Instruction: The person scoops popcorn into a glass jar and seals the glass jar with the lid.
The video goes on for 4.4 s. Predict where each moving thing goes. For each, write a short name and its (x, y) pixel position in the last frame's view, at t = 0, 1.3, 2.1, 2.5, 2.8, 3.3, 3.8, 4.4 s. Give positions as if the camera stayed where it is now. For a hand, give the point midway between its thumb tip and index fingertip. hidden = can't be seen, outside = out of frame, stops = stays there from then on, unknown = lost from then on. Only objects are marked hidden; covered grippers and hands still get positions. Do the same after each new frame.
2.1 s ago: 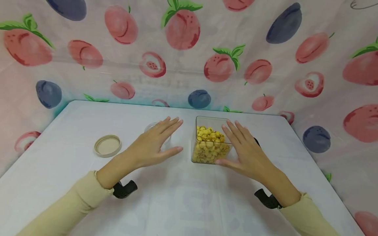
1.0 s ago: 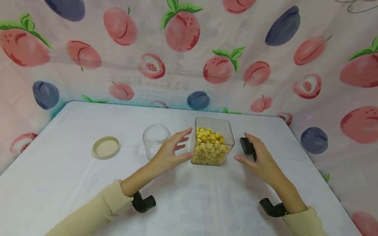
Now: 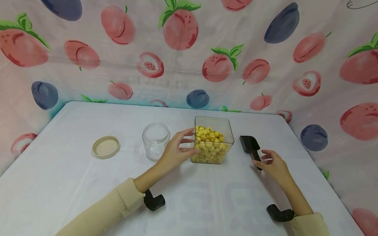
black plastic scoop: (252, 148) (250, 147) (253, 143) (258, 138) (262, 135) (264, 124) (262, 117) (239, 120)
right hand: (258, 156) (260, 164) (270, 147) (275, 137) (278, 130) (278, 117) (278, 104) (250, 105)

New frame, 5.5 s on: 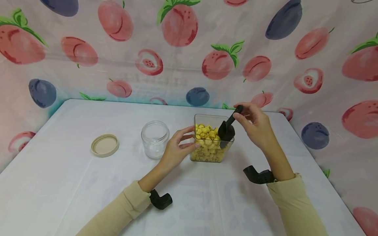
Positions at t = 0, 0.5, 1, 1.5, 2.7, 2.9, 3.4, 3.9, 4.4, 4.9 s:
black plastic scoop: (228, 128) (227, 129) (227, 131) (225, 134) (220, 134) (222, 134) (226, 133) (221, 133) (224, 131) (227, 132)
right hand: (235, 110) (235, 112) (241, 117) (243, 128) (235, 135) (239, 135) (244, 135) (236, 134) (241, 134) (244, 134)

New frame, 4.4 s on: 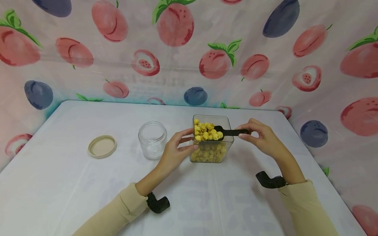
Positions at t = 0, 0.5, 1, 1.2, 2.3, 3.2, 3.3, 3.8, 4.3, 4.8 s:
black plastic scoop: (222, 132) (225, 132) (228, 132) (229, 130) (219, 123) (203, 119) (201, 119) (195, 118) (191, 118) (187, 117)
scoopful of yellow popcorn: (212, 135) (214, 134) (216, 132) (217, 131) (210, 123) (194, 119) (192, 119) (186, 117) (182, 117) (178, 117)
left hand: (197, 137) (197, 137) (196, 137) (197, 137) (197, 139) (194, 142) (191, 143) (168, 142) (146, 138) (142, 135)
right hand: (239, 134) (242, 134) (246, 133) (248, 132) (241, 127) (226, 122) (224, 122) (218, 120) (215, 120) (210, 119)

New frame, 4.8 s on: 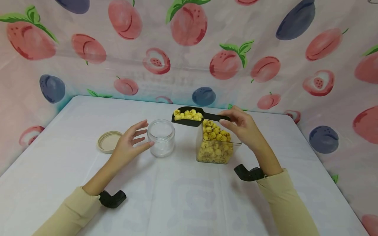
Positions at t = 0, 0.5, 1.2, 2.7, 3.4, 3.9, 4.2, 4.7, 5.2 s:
black plastic scoop: (197, 116) (193, 116) (187, 118) (184, 122) stops
scoopful of yellow popcorn: (188, 115) (184, 116) (178, 118) (176, 124) (175, 124) (166, 128) (163, 149) stops
right hand: (219, 119) (216, 119) (209, 120) (204, 121) stops

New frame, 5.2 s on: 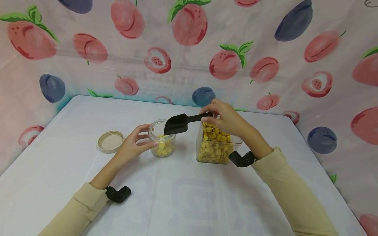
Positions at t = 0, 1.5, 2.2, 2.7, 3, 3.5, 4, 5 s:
black plastic scoop: (182, 122) (196, 121) (212, 119) (221, 118) (224, 119) (229, 118) (232, 118) (239, 114)
left hand: (156, 134) (157, 134) (157, 134) (156, 134) (155, 133) (160, 128) (184, 133) (204, 134)
right hand: (203, 118) (219, 121) (235, 122) (244, 123) (247, 124) (252, 124) (256, 124) (263, 120)

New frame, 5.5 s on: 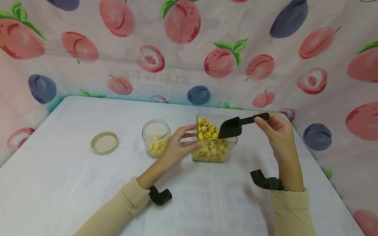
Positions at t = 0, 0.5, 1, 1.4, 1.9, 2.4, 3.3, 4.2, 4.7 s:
black plastic scoop: (236, 125) (235, 123) (232, 125) (228, 128) (226, 132) stops
right hand: (256, 118) (250, 114) (244, 114) (238, 116) (240, 120) (238, 120) (241, 123) (241, 127) (240, 130)

